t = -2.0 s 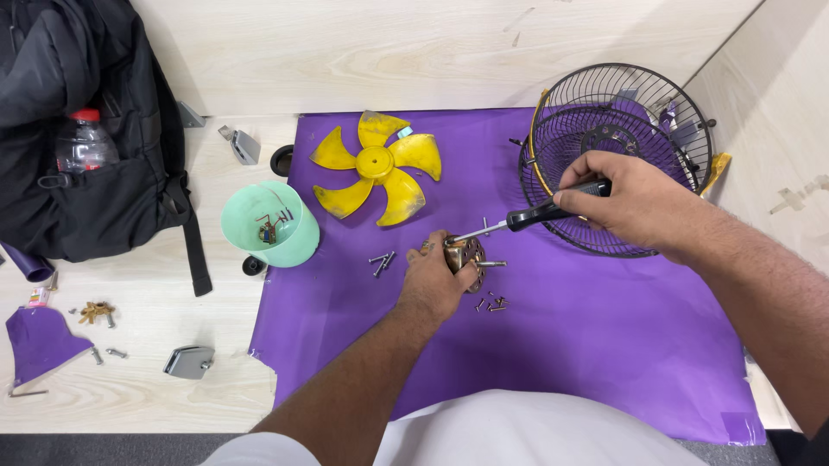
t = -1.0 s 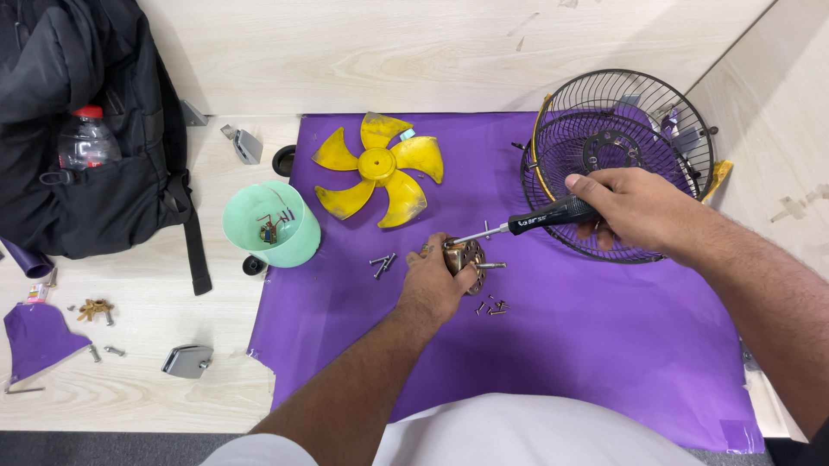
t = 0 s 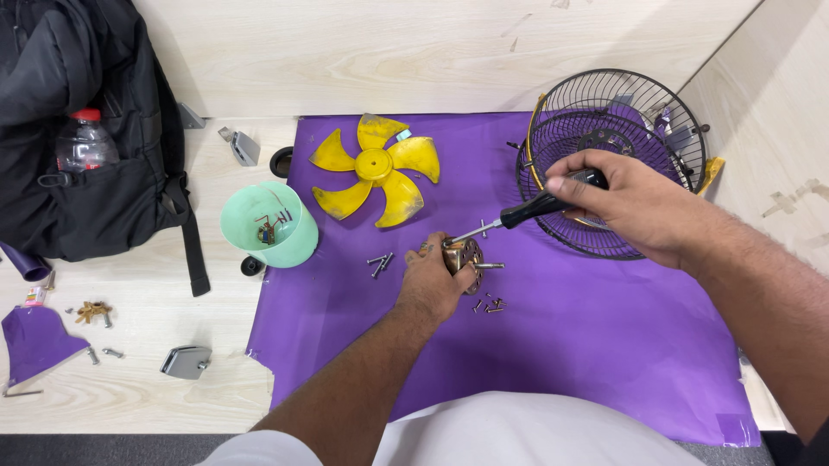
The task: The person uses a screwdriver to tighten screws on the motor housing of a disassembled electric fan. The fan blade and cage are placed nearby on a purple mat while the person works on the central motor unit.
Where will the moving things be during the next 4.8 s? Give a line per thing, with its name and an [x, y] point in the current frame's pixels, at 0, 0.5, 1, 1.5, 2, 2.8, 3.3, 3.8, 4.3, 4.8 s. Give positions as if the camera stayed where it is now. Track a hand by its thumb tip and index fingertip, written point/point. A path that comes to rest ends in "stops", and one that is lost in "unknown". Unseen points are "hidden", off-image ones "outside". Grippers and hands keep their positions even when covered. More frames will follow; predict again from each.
right hand: [551, 180]/[551, 188] [561, 178]/[571, 201] [561, 181]/[563, 192] [552, 189]/[552, 185] [561, 189]/[559, 192] [563, 193]/[567, 207] [559, 189]/[558, 195] [564, 183]/[551, 182] [559, 166]/[561, 200] [560, 169]/[554, 192]

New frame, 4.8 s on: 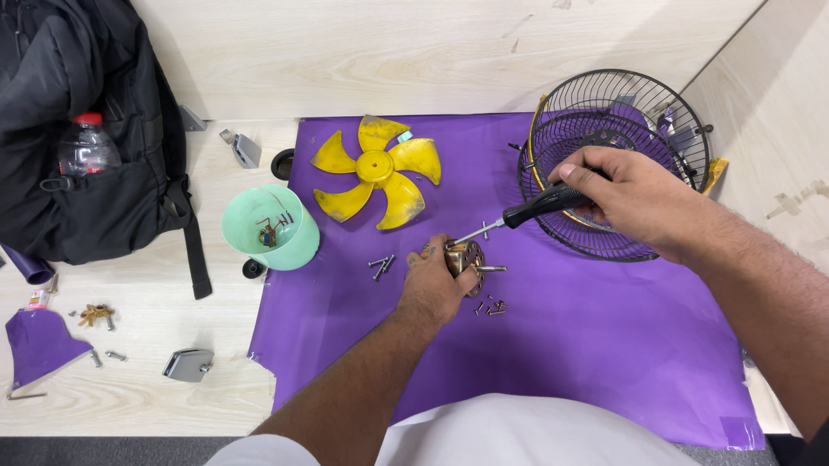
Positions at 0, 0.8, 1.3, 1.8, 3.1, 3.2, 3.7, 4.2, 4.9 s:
right hand: [560, 168]/[555, 191] [555, 174]/[552, 194] [553, 188]/[555, 195] [556, 191]/[556, 192] [554, 172]/[558, 195] [556, 174]/[558, 191] [558, 174]/[553, 185] [570, 164]/[575, 204] [568, 182]/[560, 183]

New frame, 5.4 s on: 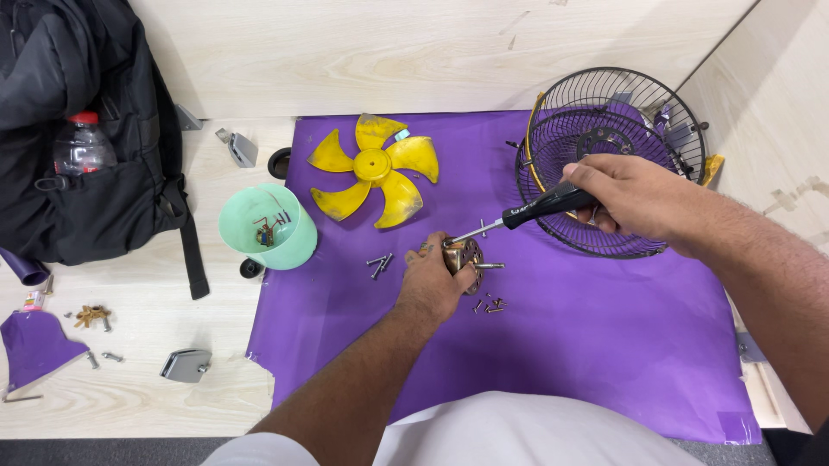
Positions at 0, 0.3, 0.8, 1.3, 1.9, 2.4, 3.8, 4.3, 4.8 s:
right hand: [564, 167]/[568, 205] [561, 188]/[568, 188] [560, 194]/[559, 178] [561, 175]/[563, 200] [559, 169]/[555, 188] [553, 181]/[550, 186] [553, 175]/[555, 199] [550, 184]/[551, 189] [553, 190]/[554, 203]

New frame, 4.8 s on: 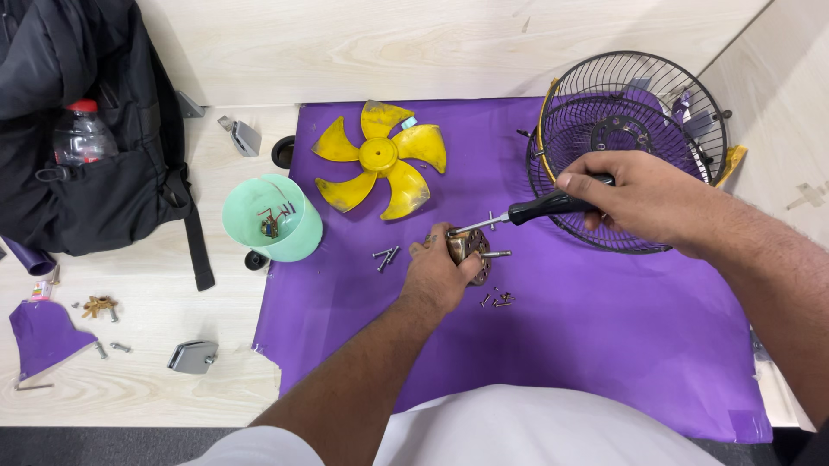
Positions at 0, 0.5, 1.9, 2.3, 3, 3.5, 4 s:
right hand: [566, 182]/[566, 196] [556, 169]/[554, 179] [562, 183]/[561, 167] [549, 191]/[557, 176] [560, 185]/[563, 177] [553, 184]/[559, 168] [557, 179]/[552, 159]

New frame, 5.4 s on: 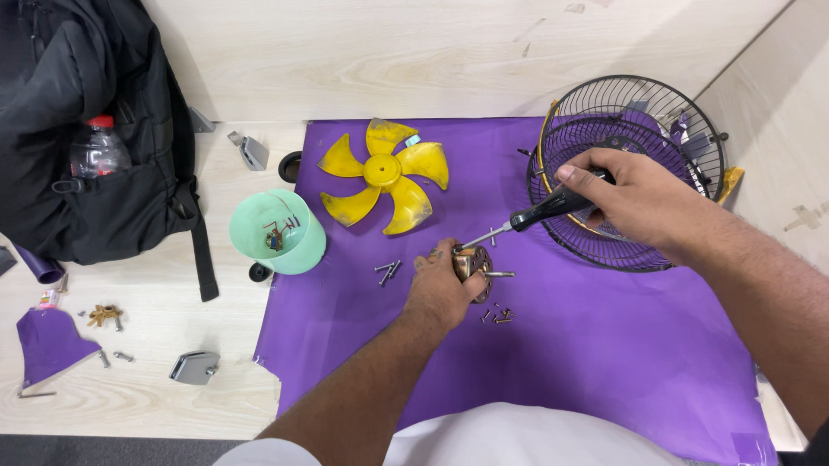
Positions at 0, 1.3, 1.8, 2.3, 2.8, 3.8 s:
right hand: [555, 169]/[561, 191] [557, 184]/[565, 178] [562, 161]/[568, 194] [568, 194]/[567, 178] [585, 165]/[563, 156] [566, 193]/[561, 192]

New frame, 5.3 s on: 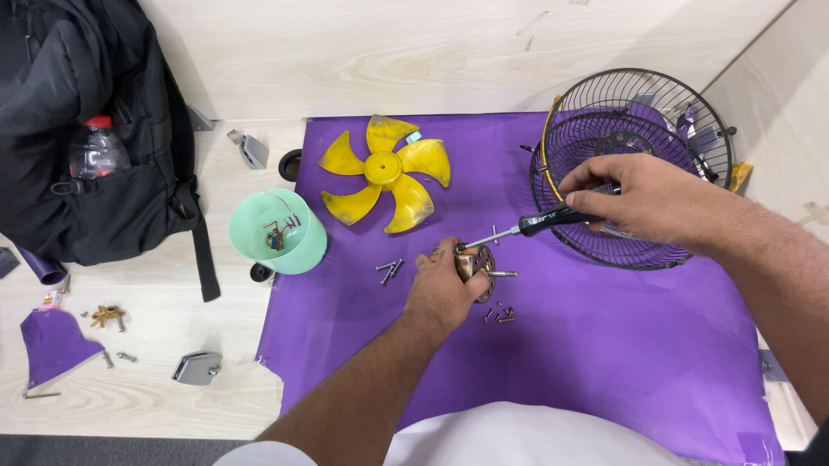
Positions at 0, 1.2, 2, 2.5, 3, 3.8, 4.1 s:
right hand: [561, 200]/[565, 193] [574, 192]/[586, 218] [577, 184]/[575, 201] [565, 200]/[572, 193] [573, 218]/[567, 190] [565, 202]/[558, 186] [564, 215]/[562, 187]

